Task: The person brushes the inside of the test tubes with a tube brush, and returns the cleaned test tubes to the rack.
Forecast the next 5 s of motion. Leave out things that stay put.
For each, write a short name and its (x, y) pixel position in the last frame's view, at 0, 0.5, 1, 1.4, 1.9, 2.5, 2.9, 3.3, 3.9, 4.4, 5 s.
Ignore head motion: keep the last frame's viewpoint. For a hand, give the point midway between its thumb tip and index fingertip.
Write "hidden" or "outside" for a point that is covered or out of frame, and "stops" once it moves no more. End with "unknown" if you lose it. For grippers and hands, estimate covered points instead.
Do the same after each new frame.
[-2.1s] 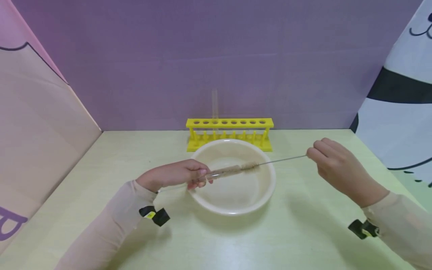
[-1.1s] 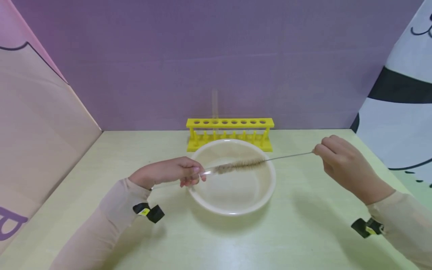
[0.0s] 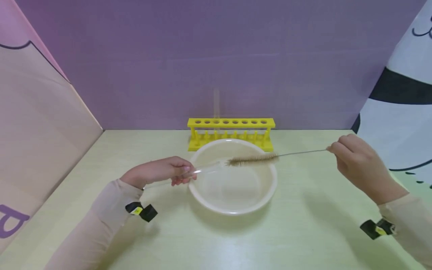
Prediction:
clear glass test tube: (185, 175) (185, 175) (189, 174) (189, 174) (190, 174) (190, 173) (193, 174) (193, 172) (194, 172) (195, 171) (196, 168)
wire tube brush with tan bristles: (279, 155) (281, 156) (279, 158) (279, 157) (276, 159) (274, 157) (266, 160) (262, 159) (260, 161) (258, 162) (257, 162)
left hand: (195, 177) (195, 175) (199, 174) (200, 175) (201, 175) (202, 174) (204, 176) (205, 174) (206, 173) (207, 172) (210, 169)
right hand: (334, 149) (338, 152) (336, 152) (336, 152) (332, 154) (328, 151) (318, 153) (314, 154) (311, 158) (308, 158) (307, 161)

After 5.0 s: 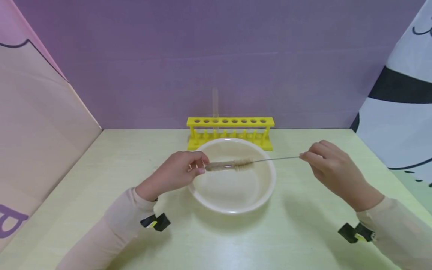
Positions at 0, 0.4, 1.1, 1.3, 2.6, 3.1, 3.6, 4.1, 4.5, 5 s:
clear glass test tube: (194, 167) (196, 168) (198, 169) (197, 169) (200, 168) (203, 168) (206, 168) (209, 168) (212, 169) (213, 170)
wire tube brush with tan bristles: (254, 161) (252, 161) (250, 162) (248, 160) (240, 160) (235, 162) (230, 164) (226, 164) (223, 166) (219, 167)
left hand: (208, 168) (209, 169) (212, 171) (211, 171) (214, 170) (217, 169) (221, 169) (224, 169) (226, 170) (230, 171)
right hand: (305, 160) (304, 161) (302, 158) (299, 158) (293, 158) (288, 160) (285, 161) (277, 162) (273, 162) (269, 164)

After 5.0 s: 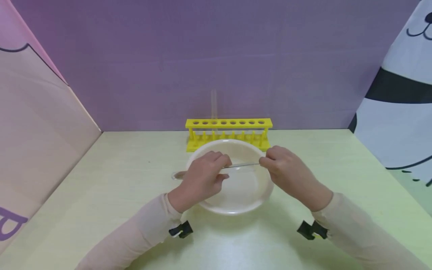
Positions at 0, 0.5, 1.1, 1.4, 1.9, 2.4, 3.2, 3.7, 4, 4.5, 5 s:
wire tube brush with tan bristles: (218, 168) (216, 169) (215, 171) (216, 171) (217, 174) (219, 176) (221, 176) (224, 175) (226, 173) (233, 171) (237, 170)
left hand: (229, 172) (231, 172) (232, 170) (234, 172) (234, 174) (232, 176) (231, 178) (229, 177) (227, 175) (224, 176) (220, 177)
right hand: (267, 164) (266, 164) (266, 163) (265, 166) (264, 169) (268, 170) (273, 168) (277, 165) (280, 162) (286, 160) (292, 160)

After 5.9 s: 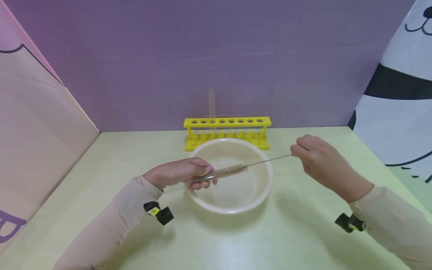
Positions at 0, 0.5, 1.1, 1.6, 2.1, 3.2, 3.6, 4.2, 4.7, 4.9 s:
clear glass test tube: (203, 178) (200, 179) (196, 179) (192, 180) (190, 180) (179, 179) (174, 177) (172, 171) (172, 156) (174, 154)
wire tube brush with tan bristles: (245, 167) (248, 164) (253, 163) (258, 163) (260, 162) (270, 156) (270, 158) (260, 165) (252, 170) (250, 171)
left hand: (215, 176) (211, 177) (207, 178) (203, 179) (200, 180) (189, 179) (187, 173) (186, 164) (182, 149) (182, 145)
right hand: (300, 154) (303, 153) (307, 153) (312, 151) (313, 153) (322, 150) (322, 152) (309, 157) (297, 159) (294, 161)

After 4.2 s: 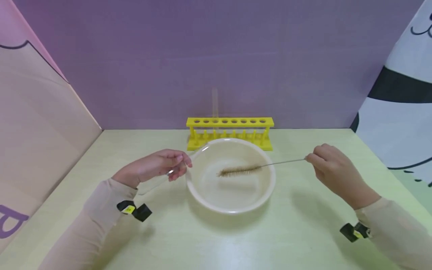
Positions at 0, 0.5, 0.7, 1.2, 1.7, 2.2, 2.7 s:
clear glass test tube: (175, 170) (175, 155) (176, 153) (178, 141) (180, 131) (185, 118) (189, 106)
wire tube brush with tan bristles: (263, 166) (254, 170) (251, 172) (250, 173) (248, 172) (245, 173) (244, 174)
left hand: (189, 163) (185, 148) (185, 144) (185, 132) (186, 124) (189, 111) (192, 99)
right hand: (311, 158) (299, 161) (297, 162) (293, 162) (289, 160) (285, 160) (283, 162)

